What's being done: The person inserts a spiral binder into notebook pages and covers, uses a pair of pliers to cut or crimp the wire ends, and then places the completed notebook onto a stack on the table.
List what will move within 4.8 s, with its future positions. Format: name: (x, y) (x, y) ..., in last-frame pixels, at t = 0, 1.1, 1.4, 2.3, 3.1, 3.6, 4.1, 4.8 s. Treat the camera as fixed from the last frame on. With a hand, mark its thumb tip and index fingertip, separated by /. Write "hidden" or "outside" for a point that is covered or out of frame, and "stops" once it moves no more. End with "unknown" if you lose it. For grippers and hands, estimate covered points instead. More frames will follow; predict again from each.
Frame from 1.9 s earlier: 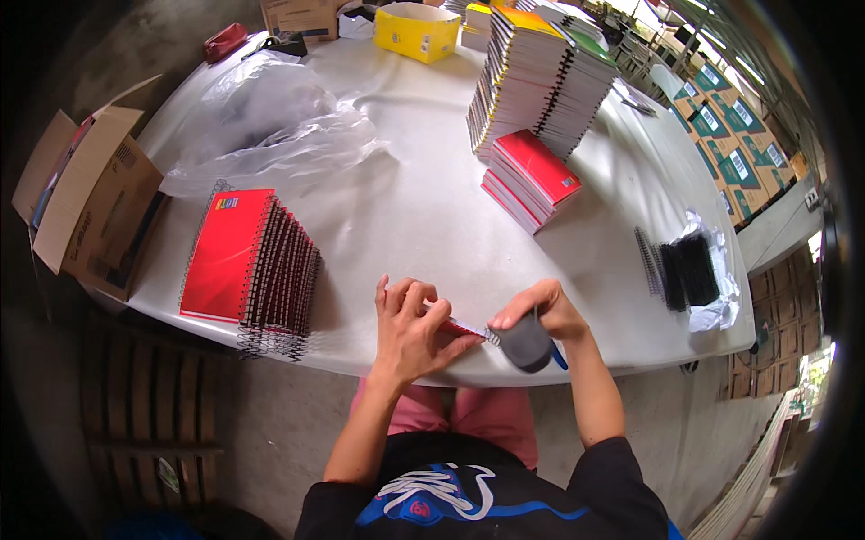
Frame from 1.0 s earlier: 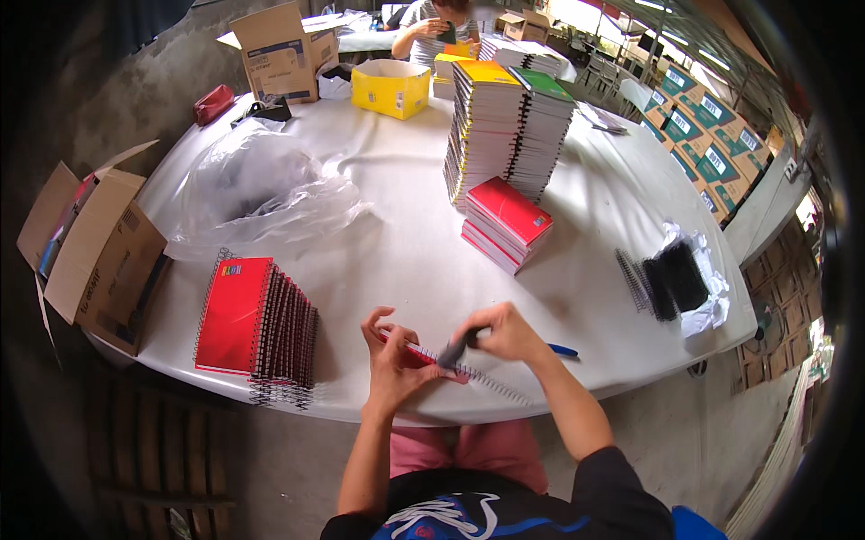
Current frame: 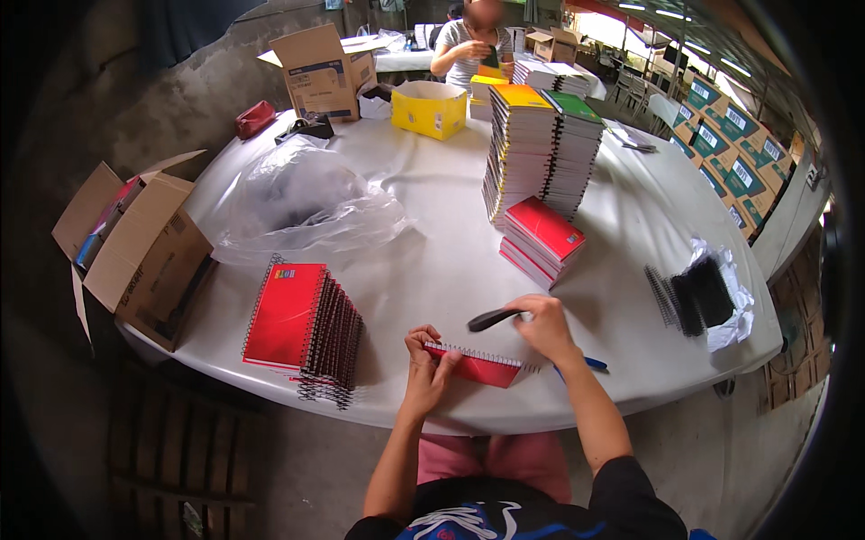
red notebook: (473, 366) (456, 339) (426, 335) (284, 315) stops
red notebook: (546, 227) (546, 227) (546, 227) (546, 227) (567, 217) (460, 356) (459, 379) (452, 370)
black rubber pad: (495, 319) (521, 326) stops
blue-handled pliers: (581, 364) (477, 407) (553, 367) (570, 362) stops
black spiral coil: (481, 356) (475, 332) (427, 316) (254, 299) stops
black spiral coil: hidden hidden hidden hidden hidden hidden (566, 319) (522, 370)
left hand: (467, 356)/(431, 340) (447, 366)/(419, 350) (395, 361)/(345, 342) (244, 343)/(247, 323) (413, 403)/(375, 374) (457, 363)/(457, 348) (488, 374)/(459, 370) (496, 377)/(467, 370)
right hand: (515, 323)/(505, 308) (483, 408)/(472, 385) (540, 376)/(550, 350) (302, 267)/(312, 258) (568, 225)/(590, 217) (618, 285)/(632, 269) (570, 332)/(561, 305) (506, 377)/(501, 367)

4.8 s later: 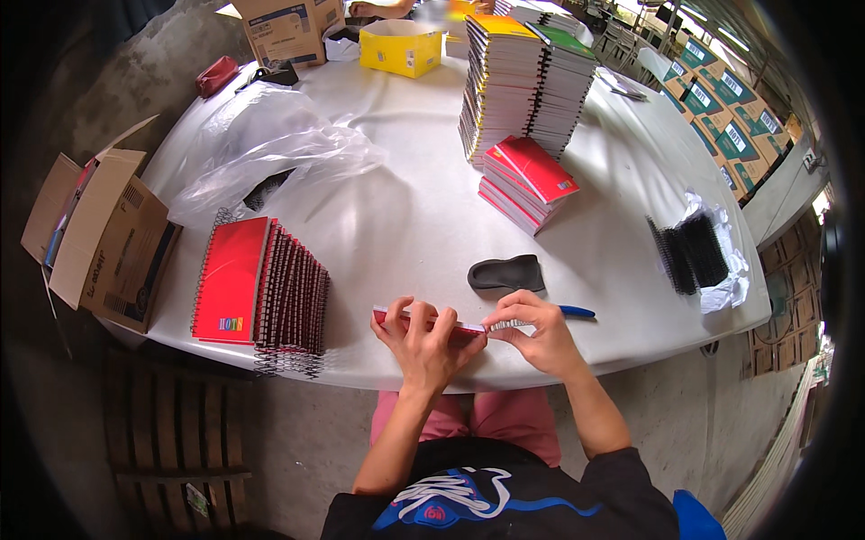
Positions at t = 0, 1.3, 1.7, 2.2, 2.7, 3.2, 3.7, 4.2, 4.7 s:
red notebook: (432, 325) (436, 332) (429, 322) (455, 334) (454, 324) (457, 311) (461, 300) (460, 302) (434, 301)
black rubber pad: (506, 274) (480, 288) (468, 296) (473, 299) (479, 275) stops
blue-handled pliers: (568, 313) (568, 313) (568, 313) (568, 313) (547, 320) (540, 334) (476, 341) (473, 375) (577, 322)
black spiral coil: (511, 325) (499, 335) (468, 327) (478, 326) (465, 308) (465, 292) (471, 290) (470, 290) (439, 268)
left hand: (482, 332)/(450, 325) (478, 339)/(431, 327) (464, 331)/(425, 309) (471, 336)/(409, 300) (425, 310)/(409, 296) (433, 306)/(370, 274) (442, 314)/(355, 286) (449, 330)/(380, 303) (389, 318)/(322, 293)
right hand: (493, 333)/(487, 322) (497, 300)/(484, 293) (486, 304)/(464, 296) (475, 295)/(450, 286) (539, 334)/(556, 289) (531, 346)/(540, 313) (468, 359)/(470, 324) (482, 368)/(469, 346) (529, 313)/(544, 279)

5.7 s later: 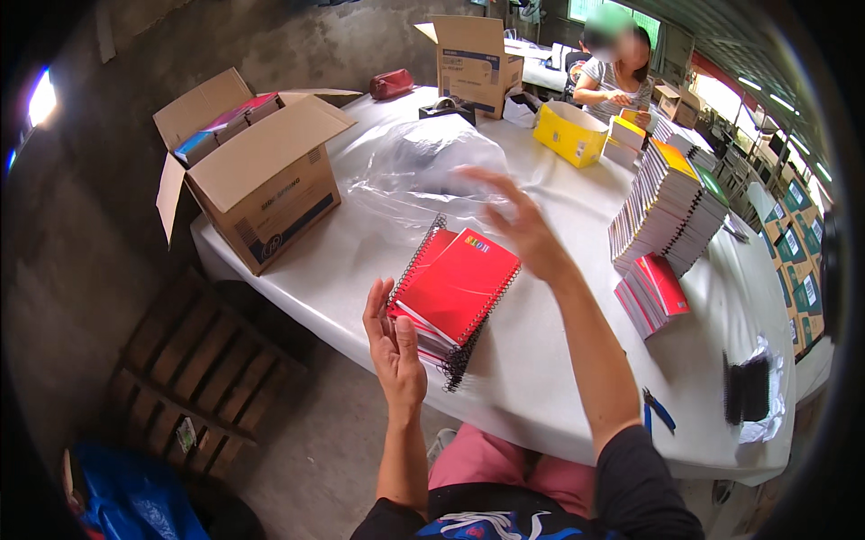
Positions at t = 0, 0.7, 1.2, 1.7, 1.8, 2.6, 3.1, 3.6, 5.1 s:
red notebook: (458, 285) (438, 275) stops
red notebook: (664, 283) (664, 283) (687, 292) (566, 366) (570, 382) (550, 389) (556, 388) (559, 392) (569, 379)
black rubber pad: (604, 355) (604, 355) (604, 355) (604, 355) (604, 355) (604, 355) (604, 355) (604, 355) (606, 378)
black spiral coil: hidden hidden hidden hidden (726, 368) (653, 405) (617, 399) (607, 409) (609, 419)
left hand: (404, 315)/(377, 280) (378, 325)/(352, 285) (448, 412)/(417, 369) (568, 371)/(571, 356) (557, 380)/(564, 373) (586, 397)/(565, 388) (588, 400)/(571, 389) (583, 410)/(567, 383) (584, 400)/(564, 369)
right hand: (490, 211)/(471, 182) (499, 235)/(503, 207) (686, 298)/(703, 299) (685, 375)/(702, 363) (712, 379)/(729, 369) (645, 397)/(641, 378) (609, 401)/(608, 389) (608, 411)/(603, 388) (608, 378)/(604, 371)

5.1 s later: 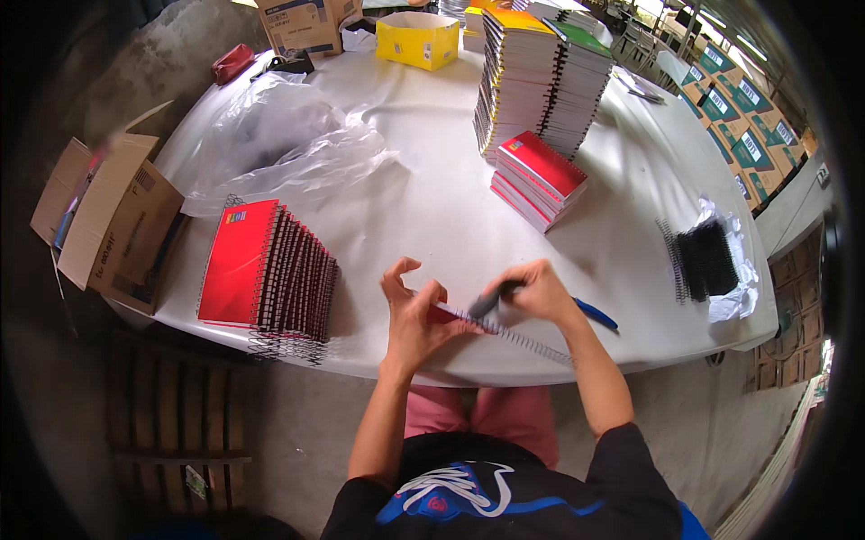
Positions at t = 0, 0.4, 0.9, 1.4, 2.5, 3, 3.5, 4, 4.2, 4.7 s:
red notebook: (446, 312) (463, 317) (463, 319) (468, 299) (442, 293) (254, 244) (232, 269) stops
red notebook: (545, 163) (545, 163) (545, 163) (545, 163) (545, 163) (545, 163) (545, 163) (545, 163) (536, 162) (483, 265)
black rubber pad: (492, 298) (476, 293) (460, 277) (503, 252) stops
blue-handled pliers: (589, 315) (589, 315) (589, 315) (577, 330) (565, 310) (580, 319) stops
black spiral coil: (520, 340) (500, 324) (475, 315) (477, 284) (447, 262) (218, 228) (204, 255) stops
left hand: (477, 328)/(438, 300) (475, 327)/(429, 295) (475, 327)/(410, 285) (443, 309)/(430, 299) (395, 307)/(339, 275) (177, 367)/(146, 338) (183, 324)/(201, 277) (179, 366)/(172, 314) (165, 409)/(150, 376) (508, 342)/(497, 303)
right hand: (504, 292)/(495, 287) (500, 283)/(482, 276) (483, 283)/(465, 271) (573, 338)/(589, 313) (549, 318)/(563, 292) (285, 196)/(287, 163) (250, 219)/(250, 201) (307, 193)/(320, 126) (542, 160)/(564, 139) (515, 276)/(536, 257)

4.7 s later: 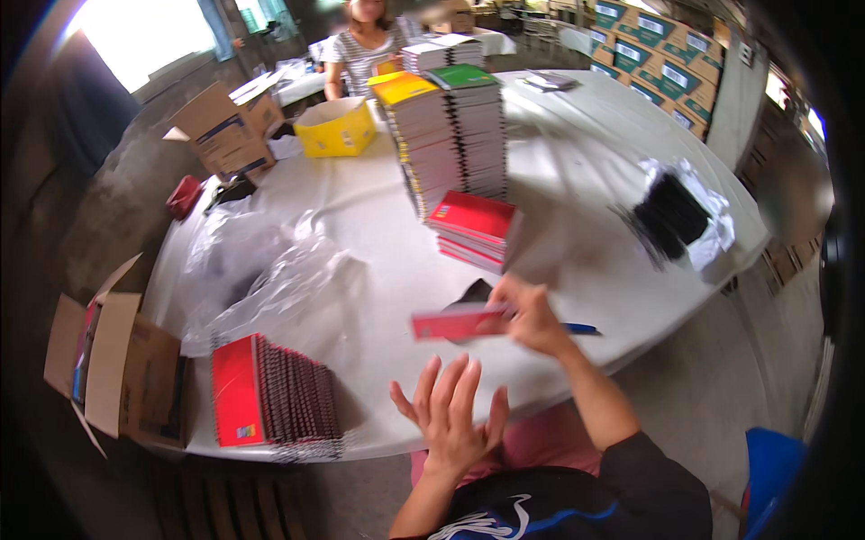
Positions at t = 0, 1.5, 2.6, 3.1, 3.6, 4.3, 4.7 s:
red notebook: (461, 323) (447, 371) (451, 370) (452, 372) (460, 379) (461, 374) (464, 372)
black rubber pad: (474, 294) (474, 294) (474, 294) (474, 294) (472, 302) (487, 324) (463, 336)
black spiral coil: hidden (520, 343) (521, 353) (522, 356) (527, 364) (521, 361) (498, 359)
left hand: (496, 388)/(469, 361) (492, 364)/(465, 362) (497, 365)/(461, 365) (494, 372)/(462, 365) (493, 379)/(455, 376) (491, 378)/(450, 371) (483, 374)/(417, 357)
right hand: (493, 322)/(505, 298) (505, 355)/(496, 341) (514, 361)/(502, 349) (511, 360)/(495, 342) (492, 298)/(475, 286) (497, 341)/(477, 337) (478, 331)/(459, 326)

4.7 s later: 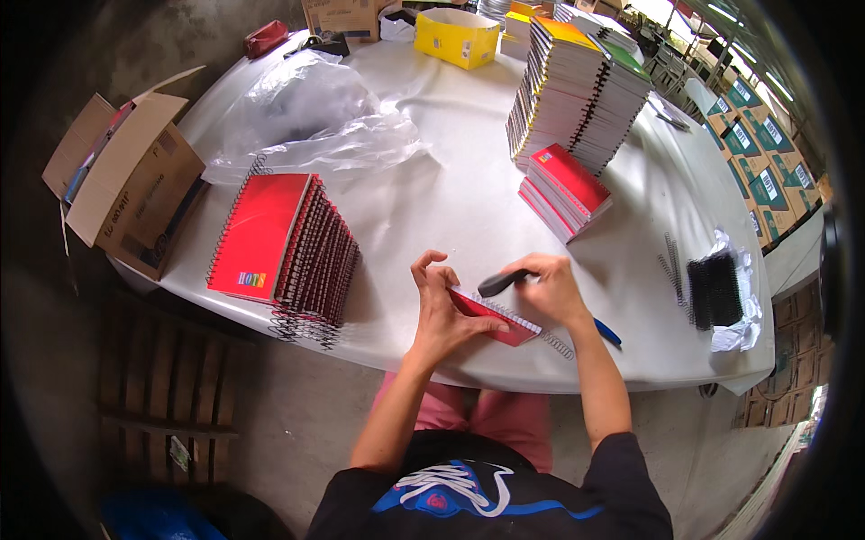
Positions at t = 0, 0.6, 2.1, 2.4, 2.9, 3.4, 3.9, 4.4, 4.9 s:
red notebook: (492, 317) (494, 315) (470, 279) (477, 303) (368, 118) (276, 228) (265, 223) stops
red notebook: (572, 177) (572, 177) (572, 177) (572, 177) (572, 177) (572, 177) (559, 168) (575, 196) (495, 310)
black rubber pad: (504, 282) (507, 264) (514, 276) stops
blue-handled pliers: (600, 331) (600, 331) (579, 324) (600, 333) stops
black spiral coil: (520, 321) (505, 309) (480, 257) (491, 272) (373, 113) (310, 241) (296, 239) stops
left hand: (508, 328)/(455, 281) (492, 314)/(447, 280) (444, 292)/(412, 265) (412, 323)/(388, 291) (211, 298)/(197, 269) (244, 288)/(217, 257) (165, 356)/(145, 334) (461, 337)/(416, 285) (529, 326)/(512, 311)
right hand: (521, 284)/(508, 271) (529, 274)/(526, 245) (567, 332)/(579, 309) (521, 302)/(533, 250) (352, 23)/(326, 9) (269, 146)/(260, 111) (548, 169)/(576, 145) (582, 226)/(606, 214) (670, 262)/(682, 251)

